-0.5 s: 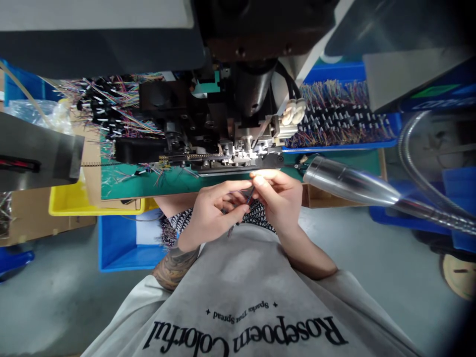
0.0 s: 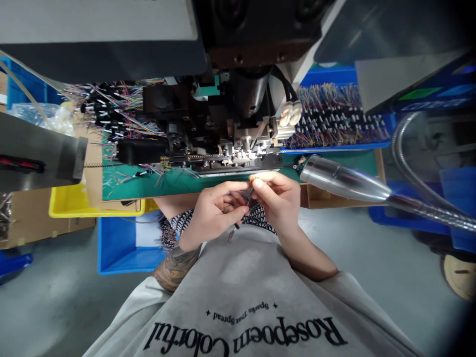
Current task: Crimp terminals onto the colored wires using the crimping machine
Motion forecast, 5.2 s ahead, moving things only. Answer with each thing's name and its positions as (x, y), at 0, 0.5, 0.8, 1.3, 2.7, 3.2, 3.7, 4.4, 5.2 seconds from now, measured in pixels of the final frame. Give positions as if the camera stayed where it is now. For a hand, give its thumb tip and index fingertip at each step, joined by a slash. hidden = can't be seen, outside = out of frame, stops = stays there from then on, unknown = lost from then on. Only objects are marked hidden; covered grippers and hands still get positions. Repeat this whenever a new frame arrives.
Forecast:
multicolored wire bundle with black sleeve: (143, 174) (143, 174) (143, 174) (143, 174) (144, 174) (144, 178) (186, 197) (239, 198) (229, 172)
left hand: (250, 209)/(251, 187) (250, 210)/(252, 188) (252, 210)/(253, 189) (250, 209)/(249, 187) (148, 176)/(145, 170) (149, 179)/(146, 175) (196, 199)/(195, 198) (247, 201)/(239, 202) (243, 182)/(236, 179)
right hand: (253, 181)/(249, 179) (253, 180)/(250, 181) (254, 179)/(251, 183) (255, 178)/(250, 177) (366, 107)/(367, 118) unknown

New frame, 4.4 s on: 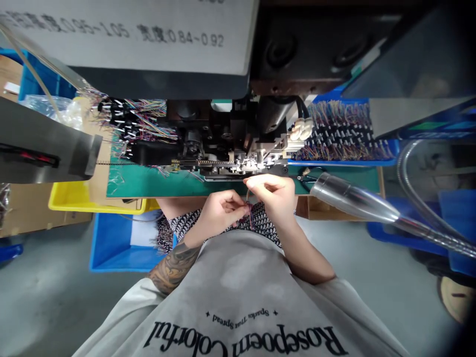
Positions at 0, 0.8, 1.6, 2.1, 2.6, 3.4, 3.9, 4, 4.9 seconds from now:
multicolored wire bundle with black sleeve: (248, 206) (240, 180) stops
left hand: (251, 209)/(243, 209) (250, 190)/(243, 186) (248, 187)/(243, 187) stops
right hand: (247, 181)/(245, 183) (249, 177)/(244, 182) (248, 174)/(239, 179) (251, 169)/(249, 186) (247, 174)/(242, 180) (247, 173)/(242, 182) (252, 168)/(249, 186) stops

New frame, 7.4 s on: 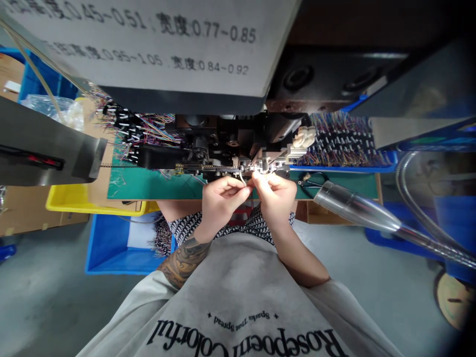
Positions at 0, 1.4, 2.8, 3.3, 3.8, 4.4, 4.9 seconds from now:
multicolored wire bundle with black sleeve: (245, 183) (245, 183) (406, 172) hidden hidden hidden hidden
multicolored wire bundle with black sleeve: hidden hidden (177, 172) (202, 188) (209, 203) (245, 205) (247, 207)
left hand: (251, 189)/(245, 191) (254, 191)/(251, 189) (183, 173)/(181, 177) (198, 191)/(205, 190) (203, 202)/(211, 196) (254, 219)/(242, 214) (253, 219)/(240, 215)
right hand: (254, 173)/(252, 191) (253, 173)/(248, 185) (395, 164)/(404, 156) unknown

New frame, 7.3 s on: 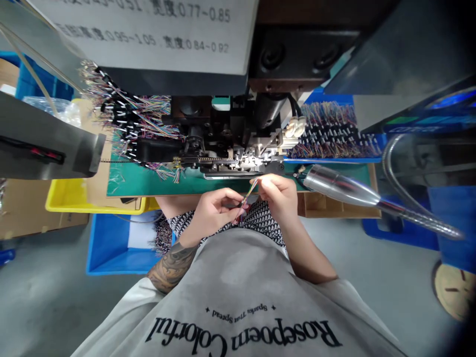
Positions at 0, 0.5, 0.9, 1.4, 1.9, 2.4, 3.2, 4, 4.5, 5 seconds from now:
multicolored wire bundle with black sleeve: (245, 202) (247, 206) (245, 189) (241, 179) (242, 175) (242, 175) (236, 173) (238, 172) stops
left hand: (246, 211)/(243, 202) (250, 219)/(241, 211) (247, 192)/(248, 190) (246, 184)/(242, 184) (250, 183)/(244, 182) (248, 182)/(244, 182) (243, 179)/(240, 182) (244, 180)/(242, 181) (246, 179)/(242, 181) (248, 182)/(243, 183)
right hand: (260, 180)/(250, 184) (247, 183)/(248, 188) (245, 175)/(244, 178) (247, 176)/(241, 179) (251, 172)/(246, 176) (251, 169)/(247, 180) (243, 171)/(239, 177) (245, 170)/(240, 178) (250, 164)/(246, 177) (249, 165)/(245, 180)

